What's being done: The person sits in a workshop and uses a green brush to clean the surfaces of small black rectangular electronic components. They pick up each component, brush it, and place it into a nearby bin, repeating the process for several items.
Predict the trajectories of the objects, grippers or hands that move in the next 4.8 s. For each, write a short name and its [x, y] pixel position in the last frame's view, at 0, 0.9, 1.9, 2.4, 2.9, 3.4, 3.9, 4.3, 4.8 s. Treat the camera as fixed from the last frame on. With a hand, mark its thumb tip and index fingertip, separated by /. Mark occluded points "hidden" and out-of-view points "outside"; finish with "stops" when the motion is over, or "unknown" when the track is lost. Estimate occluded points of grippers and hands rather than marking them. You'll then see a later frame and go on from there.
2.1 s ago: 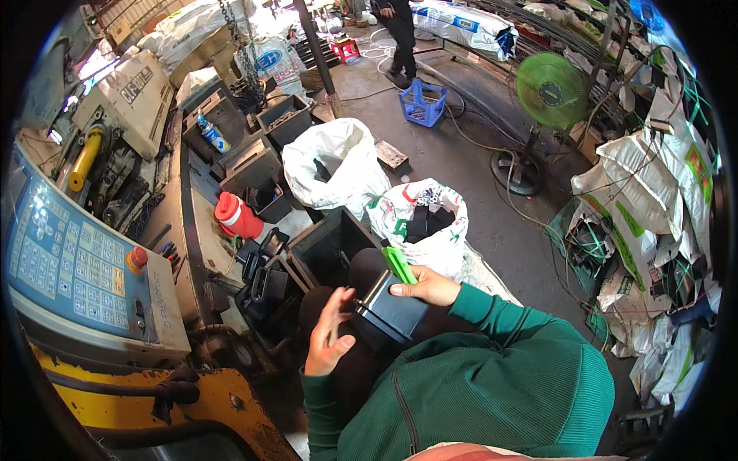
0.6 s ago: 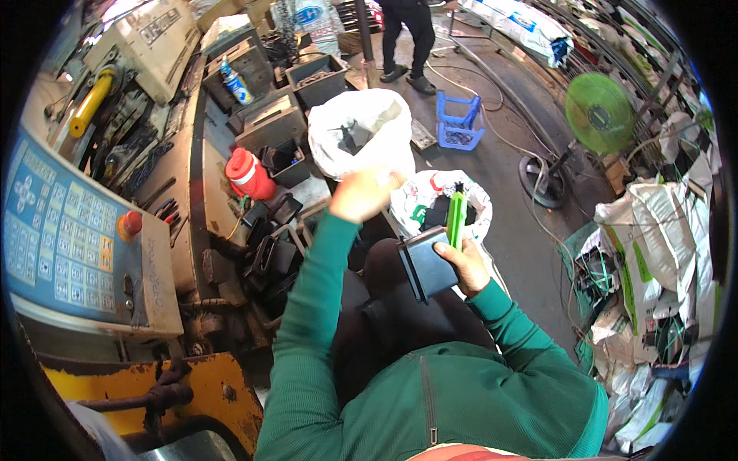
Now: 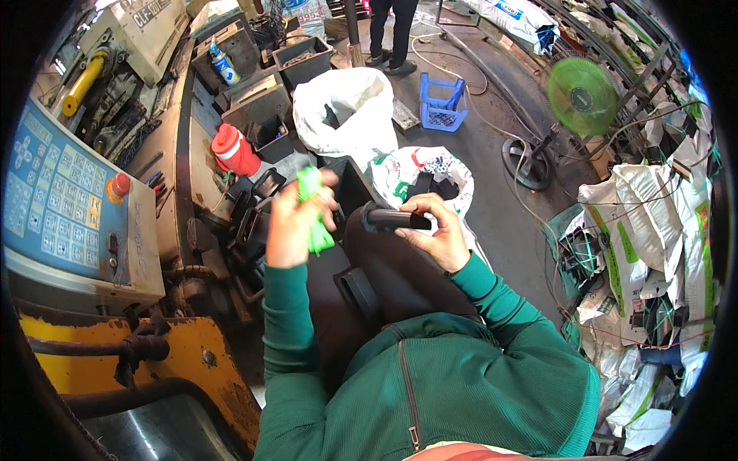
green utility knife: [314, 210] [333, 252] [319, 215] [290, 210] [246, 178] [245, 182] [253, 177] [275, 200] [295, 213]
black plastic sleeve with rim: [395, 219] [403, 215] [396, 227] [409, 206] [263, 173] [267, 181] [289, 162] stops
black plastic sleeve: hidden hidden hidden hidden hidden hidden hidden [317, 180] [347, 213]
left hand: [325, 191]/[330, 181] [347, 252]/[336, 227] [343, 208]/[337, 202] [305, 202]/[294, 201] [259, 176]/[247, 176] [258, 179]/[246, 177] [266, 171]/[253, 162] [294, 178]/[296, 179] [315, 208]/[308, 184]
right hand: [402, 238]/[405, 214] [411, 203]/[396, 202] [399, 209]/[397, 207] [409, 190]/[401, 189] [322, 173]/[325, 167] [337, 221]/[332, 208] [337, 217]/[337, 210] [341, 193]/[332, 176] [363, 213]/[353, 187]

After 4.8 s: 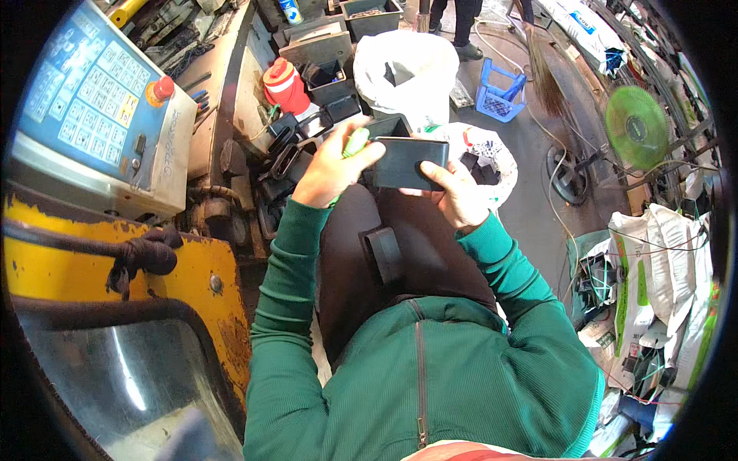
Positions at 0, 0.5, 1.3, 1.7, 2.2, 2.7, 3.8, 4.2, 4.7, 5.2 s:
green utility knife: [352, 150] [415, 204] [387, 177] [374, 222] [358, 194] [432, 217] [407, 199] [392, 171] [423, 203] [347, 172]
black plastic sleeve: [383, 256] [383, 256] [383, 256] [383, 256] [410, 193] [446, 185] [427, 184] [438, 191] [441, 183] [481, 168]
black plastic sleeve: [406, 163] [427, 168] [431, 172] [470, 165] hidden hidden hidden hidden hidden hidden
left hand: [376, 149]/[371, 124] [436, 197]/[422, 190] [412, 166]/[398, 169] [391, 233]/[368, 223] [382, 187]/[380, 174] [451, 218]/[439, 203] [432, 205]/[414, 191] [413, 175]/[400, 156] [441, 200]/[426, 195] [358, 159]/[353, 172]
right hand: [425, 166]/[417, 139] [426, 192]/[433, 162] [429, 191]/[432, 177] [474, 168]/[478, 163] [470, 181]/[441, 168] [446, 205]/[450, 173] [431, 222]/[435, 177] [441, 195]/[437, 170] [440, 196]/[443, 166] [481, 169]/[486, 150]

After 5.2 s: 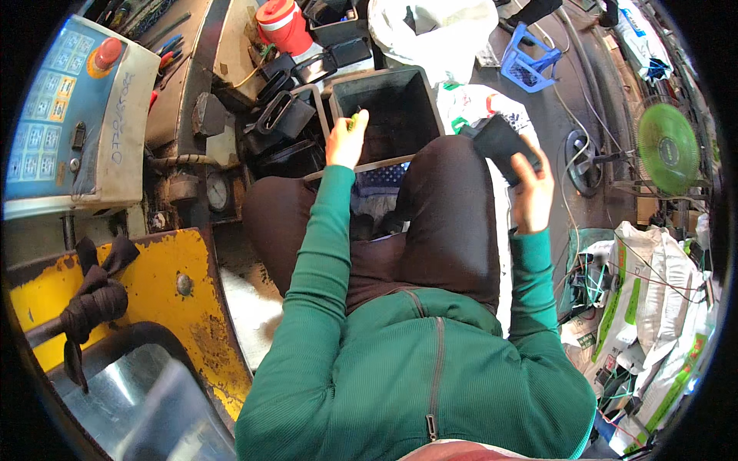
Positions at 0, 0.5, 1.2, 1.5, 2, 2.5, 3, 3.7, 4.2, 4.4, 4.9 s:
green utility knife: [349, 129] [367, 137] [382, 101] [407, 171] [415, 166] [380, 128] [409, 69] [423, 184] [381, 106] [411, 159] [338, 116]
black plastic sleeve: [505, 148] [473, 133] stops
black plastic sleeve with rim: hidden hidden [436, 100] [477, 142] [493, 146] [498, 153] [523, 159] [492, 173] [475, 184] [483, 180] [378, 80]
thin black plastic sprue: hidden hidden [402, 121] [426, 186] [446, 179] [437, 126] hidden hidden hidden hidden hidden
left hand: [364, 116]/[356, 129] [386, 131]/[383, 134] [408, 92]/[404, 97] [435, 143]/[434, 150] [445, 182]/[438, 154] [410, 132]/[411, 129] [432, 34]/[427, 37] [451, 207]/[452, 189] [423, 102]/[408, 101] [451, 170]/[439, 161] [366, 97]/[359, 92]
right hand: [512, 161]/[522, 138] [465, 179]/[465, 154] [443, 153]/[488, 108] [454, 168]/[477, 119] [475, 152]/[487, 130] [491, 151]/[488, 137] [536, 152]/[516, 139] [493, 162]/[492, 153] [473, 177]/[470, 171] [487, 168]/[479, 168] [411, 78]/[398, 81]

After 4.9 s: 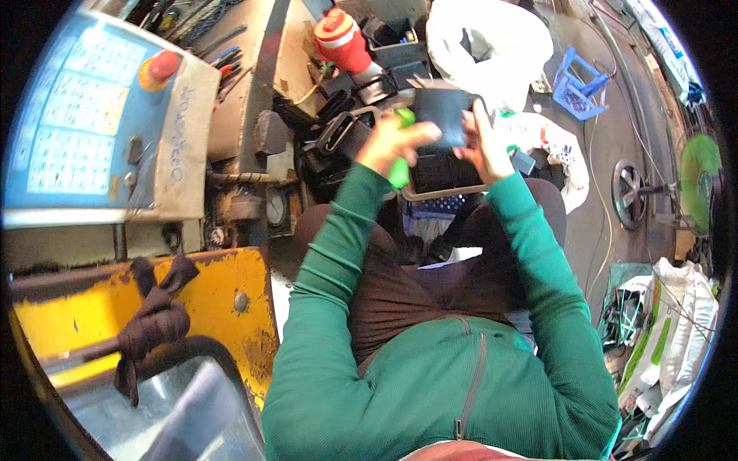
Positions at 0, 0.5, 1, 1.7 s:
green utility knife: [401, 148] [316, 96] [324, 85] [410, 178]
black plastic sleeve with rim: [443, 116] [348, 85] [353, 77] [335, 100]
left hand: [430, 131]/[422, 124] [333, 97]/[321, 84] [335, 89]/[316, 72] [431, 146]/[429, 143]
right hand: [472, 111]/[459, 112] [448, 168]/[447, 161] [445, 161]/[446, 159] [461, 153]/[479, 138]

